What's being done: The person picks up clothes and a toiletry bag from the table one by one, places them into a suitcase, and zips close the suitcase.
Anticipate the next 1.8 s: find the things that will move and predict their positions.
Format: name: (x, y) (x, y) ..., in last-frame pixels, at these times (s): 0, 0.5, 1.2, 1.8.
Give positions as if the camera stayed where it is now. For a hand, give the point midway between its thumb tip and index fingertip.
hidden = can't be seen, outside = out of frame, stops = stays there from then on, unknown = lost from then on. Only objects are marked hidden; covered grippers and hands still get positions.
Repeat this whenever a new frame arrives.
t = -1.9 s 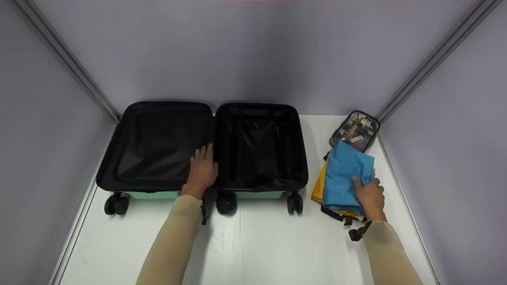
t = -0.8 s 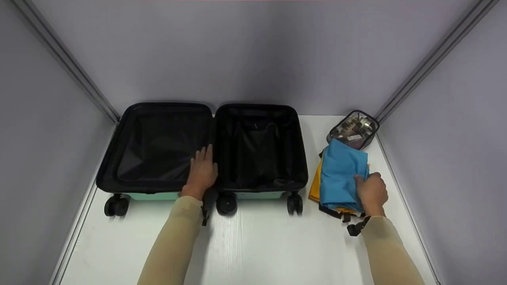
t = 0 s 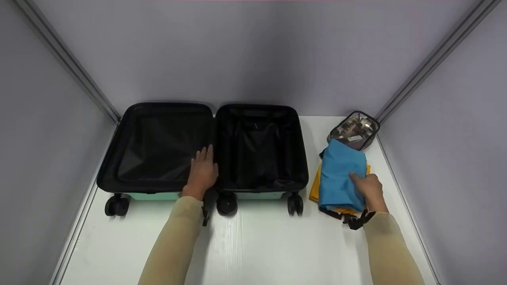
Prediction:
right hand: (359, 177) (355, 178) (352, 177) (350, 165)

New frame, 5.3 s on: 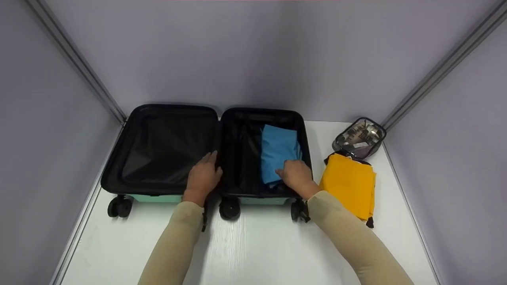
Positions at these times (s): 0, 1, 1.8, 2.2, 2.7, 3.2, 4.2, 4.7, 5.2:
right hand: (281, 172) (312, 165) (364, 191) (366, 198) (363, 197) (364, 192) (361, 183) (364, 193) (362, 179)

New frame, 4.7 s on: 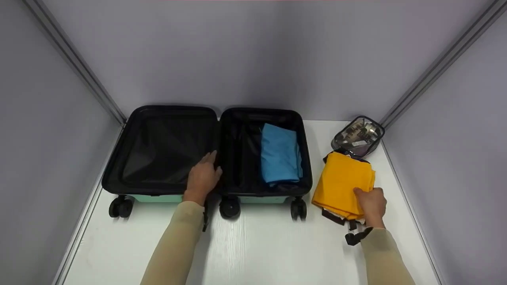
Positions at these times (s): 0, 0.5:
right hand: (363, 191) (361, 177)

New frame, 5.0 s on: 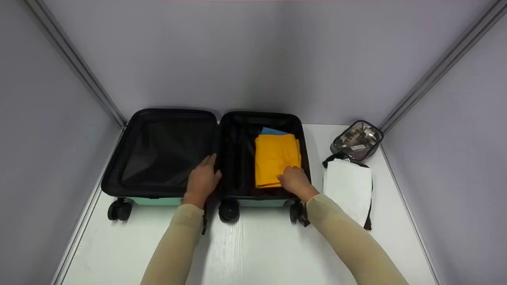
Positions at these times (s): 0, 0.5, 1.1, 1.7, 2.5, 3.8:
right hand: (281, 180) (289, 168) (330, 176) (362, 194) (363, 197) (359, 191)

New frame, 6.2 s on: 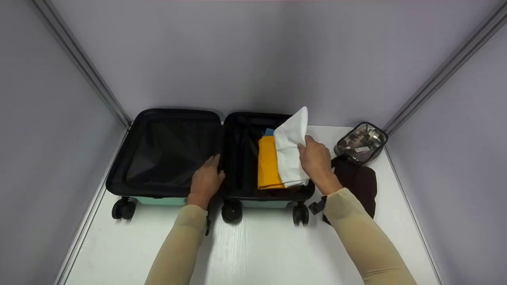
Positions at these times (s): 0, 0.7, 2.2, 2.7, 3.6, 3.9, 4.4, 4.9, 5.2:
white folded garment: (292, 149) (275, 155) (281, 159) (265, 152) (281, 160) stops
right hand: (300, 141) (284, 147) (296, 147) (277, 143) (290, 157) (282, 162) (279, 167) (281, 167) (287, 165)

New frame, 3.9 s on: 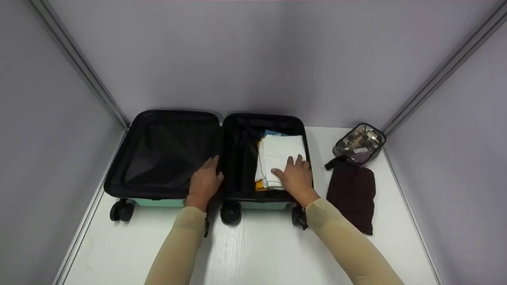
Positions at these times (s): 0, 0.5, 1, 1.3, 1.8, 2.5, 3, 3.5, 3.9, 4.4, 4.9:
dark maroon folded garment: (352, 196) (352, 196) (352, 196) (352, 196) (352, 196) (352, 196) (352, 196) (350, 198) (347, 199) (342, 199) (342, 194)
right hand: (281, 163) (278, 168) (280, 168) (286, 166) (308, 167) (350, 188) (366, 199) (369, 202) (362, 200) (361, 194) (360, 179)

